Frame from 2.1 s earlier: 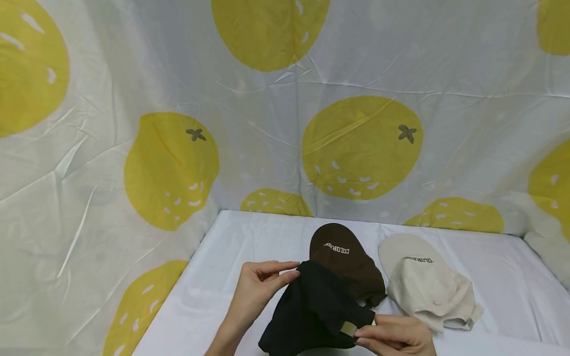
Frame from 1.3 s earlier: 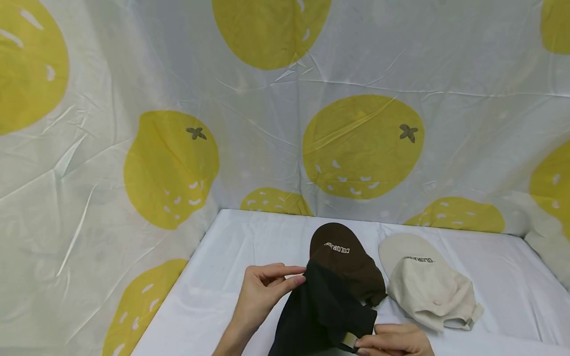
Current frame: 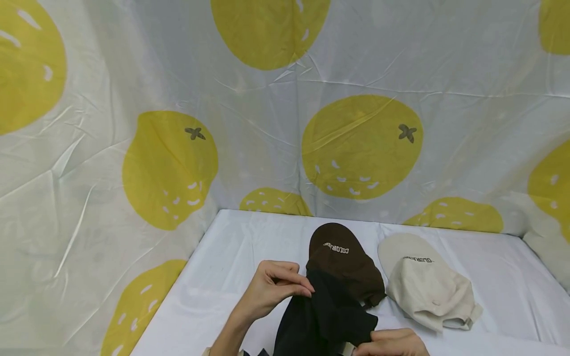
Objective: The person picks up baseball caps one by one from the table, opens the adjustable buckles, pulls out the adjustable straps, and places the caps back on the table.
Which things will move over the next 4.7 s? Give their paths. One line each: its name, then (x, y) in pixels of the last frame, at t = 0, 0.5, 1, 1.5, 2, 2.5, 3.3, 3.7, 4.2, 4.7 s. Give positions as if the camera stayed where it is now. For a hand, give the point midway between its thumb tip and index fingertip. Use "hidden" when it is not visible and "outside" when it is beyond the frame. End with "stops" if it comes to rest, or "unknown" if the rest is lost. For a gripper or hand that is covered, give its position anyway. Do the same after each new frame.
black baseball cap: (322, 317) (326, 323) (330, 329) (332, 334) (333, 336) (329, 335) (324, 337) (321, 336) (316, 332) (309, 326)
left hand: (305, 293) (306, 302) (310, 315) (312, 326) (315, 333) (312, 312) (311, 308) (305, 306) (299, 298) (293, 290)
right hand: (359, 352) (361, 322) (331, 295) (326, 297) (325, 304) (328, 303) (330, 305) (326, 304) (320, 300) (314, 292)

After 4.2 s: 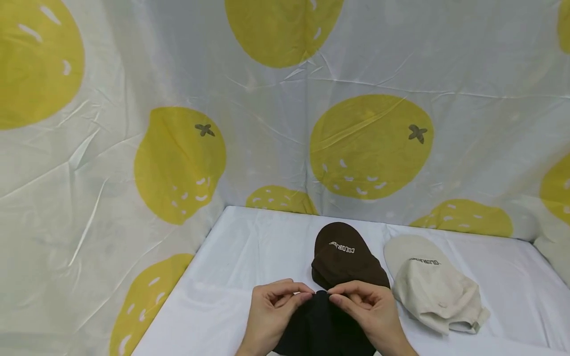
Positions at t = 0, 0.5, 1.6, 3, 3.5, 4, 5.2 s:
black baseball cap: (322, 329) (315, 322) (285, 259) (276, 248) stops
left hand: (306, 294) (300, 287) (268, 230) (260, 230) (260, 232) (258, 230) (335, 268)
right hand: (327, 297) (321, 289) (294, 230) (282, 228) (283, 231) (306, 222) (368, 267)

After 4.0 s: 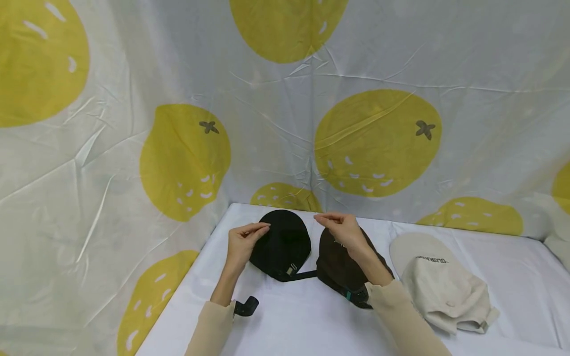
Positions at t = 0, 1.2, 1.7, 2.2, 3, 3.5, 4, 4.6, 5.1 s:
brown baseball cap: (346, 264) (346, 264) (346, 264) (346, 264) (362, 261) (362, 261) (364, 264) (373, 282) (379, 288)
left hand: (263, 227) (340, 267) (346, 276) (344, 276) (344, 276) (344, 275) (344, 270) stops
right hand: (311, 219) (374, 265) (366, 275) (362, 276) (360, 281) (361, 279) (363, 273) (365, 271) (369, 274)

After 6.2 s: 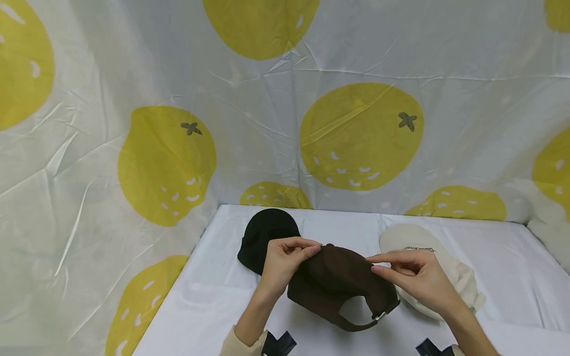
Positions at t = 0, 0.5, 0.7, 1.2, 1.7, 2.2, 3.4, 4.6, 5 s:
brown baseball cap: (341, 284) (330, 273) (326, 270) (320, 266) (318, 267) (319, 266) (327, 262) (322, 249) (322, 248)
left hand: (314, 248) (301, 241) (296, 238) (289, 235) (289, 235) (289, 234) (317, 253) (364, 268) (361, 266)

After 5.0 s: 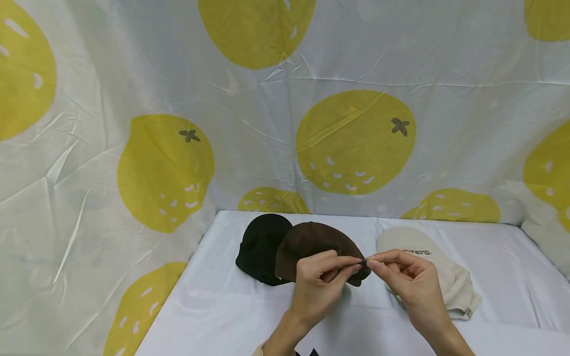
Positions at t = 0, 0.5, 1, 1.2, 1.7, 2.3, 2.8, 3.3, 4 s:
brown baseball cap: (318, 250) (315, 248) (316, 249) (316, 250) (313, 253) (311, 255) stops
right hand: (365, 266) (364, 265) (362, 271) (362, 273) (361, 273) (359, 274) (353, 275) (352, 280) (352, 281)

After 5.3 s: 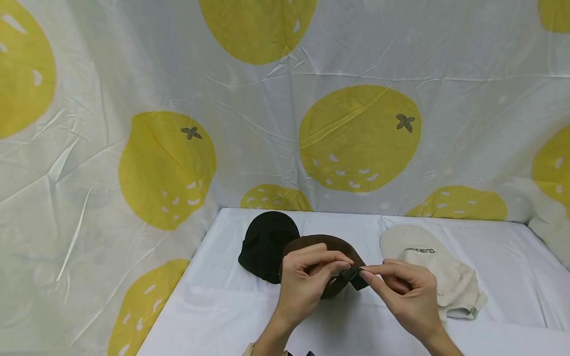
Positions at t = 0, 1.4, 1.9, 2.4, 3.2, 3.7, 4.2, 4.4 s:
brown baseball cap: (325, 260) (335, 259) (338, 257) (339, 254) (338, 249) stops
left hand: (346, 266) (323, 255) (323, 253) (331, 254) (350, 258) (352, 257) (350, 255) (349, 254)
right hand: (360, 277) (363, 270) (367, 266) (372, 259) (373, 255) stops

